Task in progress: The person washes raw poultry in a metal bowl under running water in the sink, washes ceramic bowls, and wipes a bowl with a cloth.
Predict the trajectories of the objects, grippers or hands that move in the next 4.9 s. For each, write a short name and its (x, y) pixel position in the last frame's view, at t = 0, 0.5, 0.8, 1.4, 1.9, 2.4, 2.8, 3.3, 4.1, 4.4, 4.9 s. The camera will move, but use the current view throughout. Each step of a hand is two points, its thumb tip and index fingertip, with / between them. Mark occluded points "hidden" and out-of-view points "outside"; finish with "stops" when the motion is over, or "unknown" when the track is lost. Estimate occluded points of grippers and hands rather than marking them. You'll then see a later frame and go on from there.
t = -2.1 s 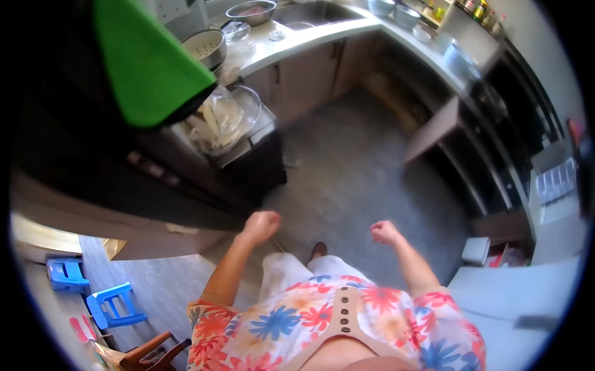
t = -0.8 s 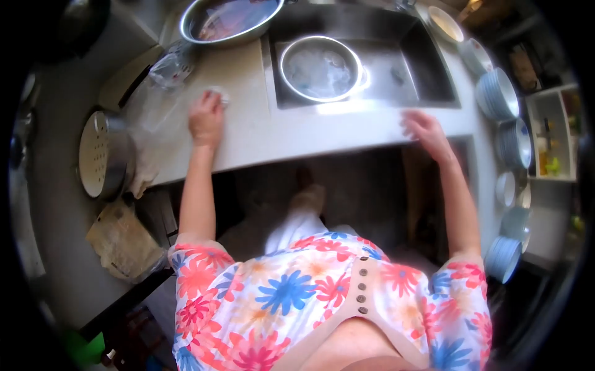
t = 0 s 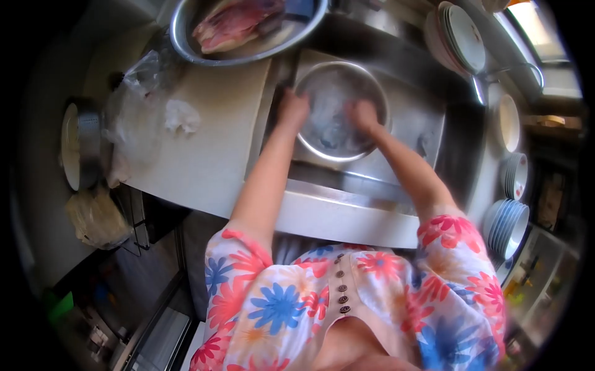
blue and white cloth: (337, 125) (323, 108) (331, 118) (335, 110) (331, 101) (337, 103) (332, 108) (341, 101) (371, 115) (366, 113) (349, 100)
left hand: (304, 93)/(290, 88) (294, 89)/(295, 89) (314, 88)/(305, 77) (329, 91)/(327, 93) (322, 85)/(328, 93) (332, 89)/(322, 81) (322, 95)/(324, 94) (332, 93)/(335, 104) (369, 95)/(384, 103) (382, 118)/(377, 110) (341, 114)/(335, 98)
right hand: (349, 102)/(349, 104) (316, 120)/(313, 114) (349, 114)/(353, 112) (349, 91)/(352, 91) (333, 94)/(331, 92) (347, 113)/(351, 104) (340, 104)/(341, 96) (354, 103)/(349, 97) (384, 82)/(368, 72) (357, 75)/(354, 76) (378, 97)/(386, 94)

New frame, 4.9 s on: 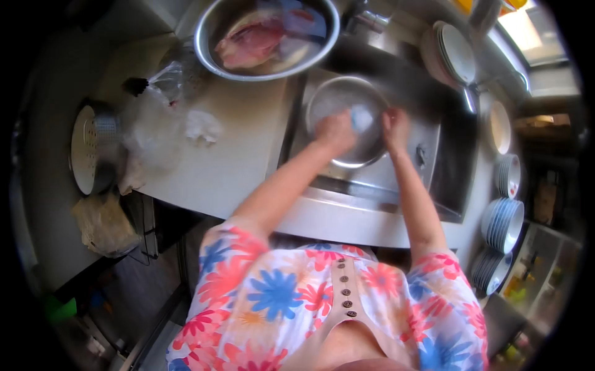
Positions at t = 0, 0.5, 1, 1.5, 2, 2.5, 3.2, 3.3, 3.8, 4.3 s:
small steel bowl: (348, 122) (344, 114) (416, 132) (397, 121) (405, 140) (429, 127) (352, 125) stops
blue and white cloth: (359, 119) (277, 126) (281, 126) (278, 128) (280, 126) (285, 127) (291, 124) (289, 123) (283, 123) (271, 128)
left hand: (351, 131)/(345, 117) (277, 135)/(261, 117) (278, 134)/(262, 121) (278, 133)/(261, 119) (278, 131)/(260, 118) (280, 131)/(260, 119) (283, 129)/(262, 119) (282, 129)/(261, 119) (281, 129)/(261, 118) (277, 131)/(258, 117)
right hand: (381, 115)/(388, 112) (372, 143)/(370, 145) (432, 155)/(427, 158) (425, 140)/(422, 145) (439, 138)/(430, 114) (467, 148)/(473, 129) (386, 147)/(384, 147) (380, 143)/(378, 145) (417, 155)/(418, 150) (419, 145)/(417, 146)

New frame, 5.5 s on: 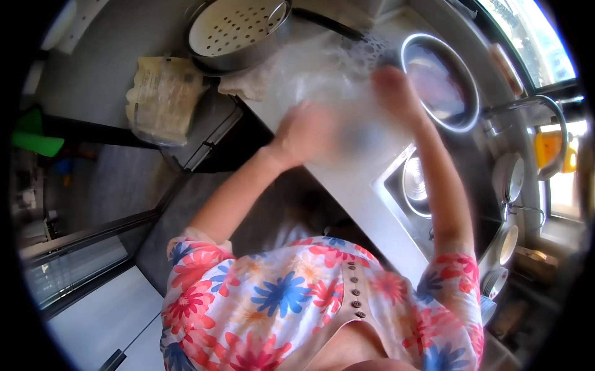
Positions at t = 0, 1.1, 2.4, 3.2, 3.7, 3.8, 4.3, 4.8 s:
small steel bowl: (417, 181) (417, 181) (417, 181) (428, 186) (426, 174) (426, 170) (427, 168) (440, 176)
blue and white cloth: (354, 139) (354, 139) (366, 110) (351, 110) stops
crumpled white tissue: (357, 103) (357, 103) (345, 80) stops
clear plastic bag: (318, 74) (314, 67) (312, 59) stops
left hand: (328, 135)/(341, 115) (311, 96)/(306, 70) (356, 112)/(363, 101) (506, 146)/(511, 127) (503, 143)/(511, 138) (503, 142)/(512, 141) (505, 137)/(511, 137) (499, 151)/(506, 148)
right hand: (378, 86)/(374, 80) (409, 128)/(407, 114) (446, 212)/(444, 213) (445, 219)/(441, 220) (444, 210)/(439, 209) (443, 207)/(439, 206) (441, 205)/(438, 203) (458, 214)/(468, 205)

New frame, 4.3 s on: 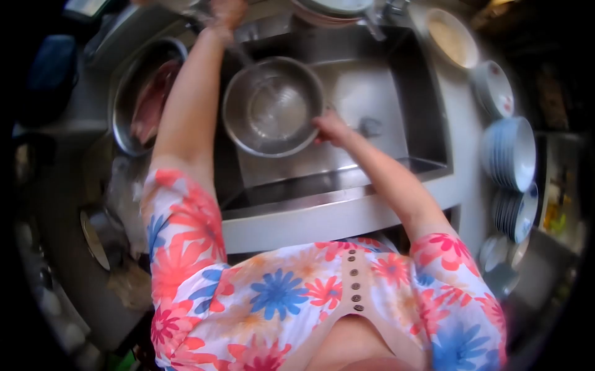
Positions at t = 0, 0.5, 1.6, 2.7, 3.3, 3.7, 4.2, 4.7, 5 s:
small steel bowl: (273, 107) (283, 100) (307, 103) (299, 124) (299, 127) (300, 127) (299, 129) (284, 117) (283, 124)
raw poultry: (152, 103) (152, 103) (148, 100) (293, 130) (290, 133) (290, 133) (290, 133) (278, 124) (280, 129)
chrome faucet lever: (230, 9) hidden (213, 24) hidden hidden (227, 20) (236, 21) (225, 24) (225, 24)
left hand: outside (226, 35)/(225, 18) (141, 97)/(144, 93) (292, 128)/(282, 108) (255, 79)/(256, 66) (243, 15)/outside (260, 14)/outside (277, 112)/(271, 96) (279, 117)/(270, 107)
right hand: (311, 124)/(308, 124) (334, 108)/(330, 87) (338, 140)/(338, 142) (336, 151)/(332, 148) (336, 154)/(332, 150) (337, 154)/(334, 152) (335, 154)/(331, 151) (319, 141)/(317, 140) (321, 143)/(318, 142)

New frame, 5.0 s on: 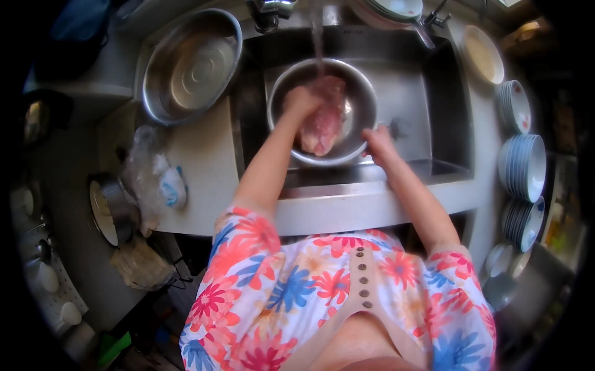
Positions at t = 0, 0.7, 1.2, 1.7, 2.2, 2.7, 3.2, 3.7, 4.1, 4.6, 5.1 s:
small steel bowl: (323, 112) (309, 118) (303, 113) stops
raw poultry: (323, 116) (307, 121) (307, 121) (304, 121) (303, 119) (297, 97) (300, 107) (308, 108) (300, 117) (300, 122) (310, 132)
left hand: (324, 104)/(314, 94) (300, 112)/(291, 99) (302, 114)/(299, 104) (300, 119)/(300, 113) (298, 127)/(298, 111) (293, 116)/(295, 106) (310, 138)/(312, 127) (310, 129)/(309, 123) (292, 120)/(284, 112) (286, 122)/(284, 116) (309, 133)/(312, 122)
right hand: (363, 134)/(359, 133) (349, 124)/(350, 118) (318, 112)/(323, 105) (316, 113)/(315, 118) (312, 93)/(312, 82) (315, 86)/(312, 85) (312, 109)/(321, 94) (320, 109)/(330, 96) (317, 118)/(320, 89) (317, 111)/(323, 101) (328, 108)/(330, 118)

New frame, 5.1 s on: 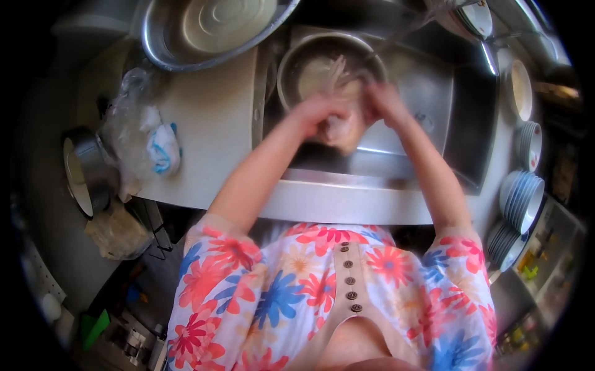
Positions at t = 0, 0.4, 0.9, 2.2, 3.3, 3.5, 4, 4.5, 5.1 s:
small steel bowl: (332, 79) (332, 79) (332, 79) (332, 79) (332, 79) (335, 83) (333, 84) (352, 79) (342, 58)
large steel basin: (219, 26) (219, 26) (219, 26) (219, 26) (219, 26) (219, 26) outside (213, 20) (173, 174)
raw poultry: (343, 109) (323, 129) (328, 126) (324, 79) (325, 83) (299, 95) stops
left hand: (346, 112)/(347, 99) (289, 145)/(322, 95) (257, 113)/(296, 76) (331, 95)/(342, 72) (335, 95)/(338, 65) (288, 71)/(293, 60) (209, 49)/(217, 46) (198, 83)/(195, 84) (160, 249)/(164, 230)
right hand: (369, 90)/(368, 101) (403, 120)/(411, 107) (402, 120)/(398, 95) outside (395, 13)/(397, 4) (376, 98)/(375, 96) (369, 111)/(365, 106) (390, 117)/(386, 113) (396, 111)/(393, 111)

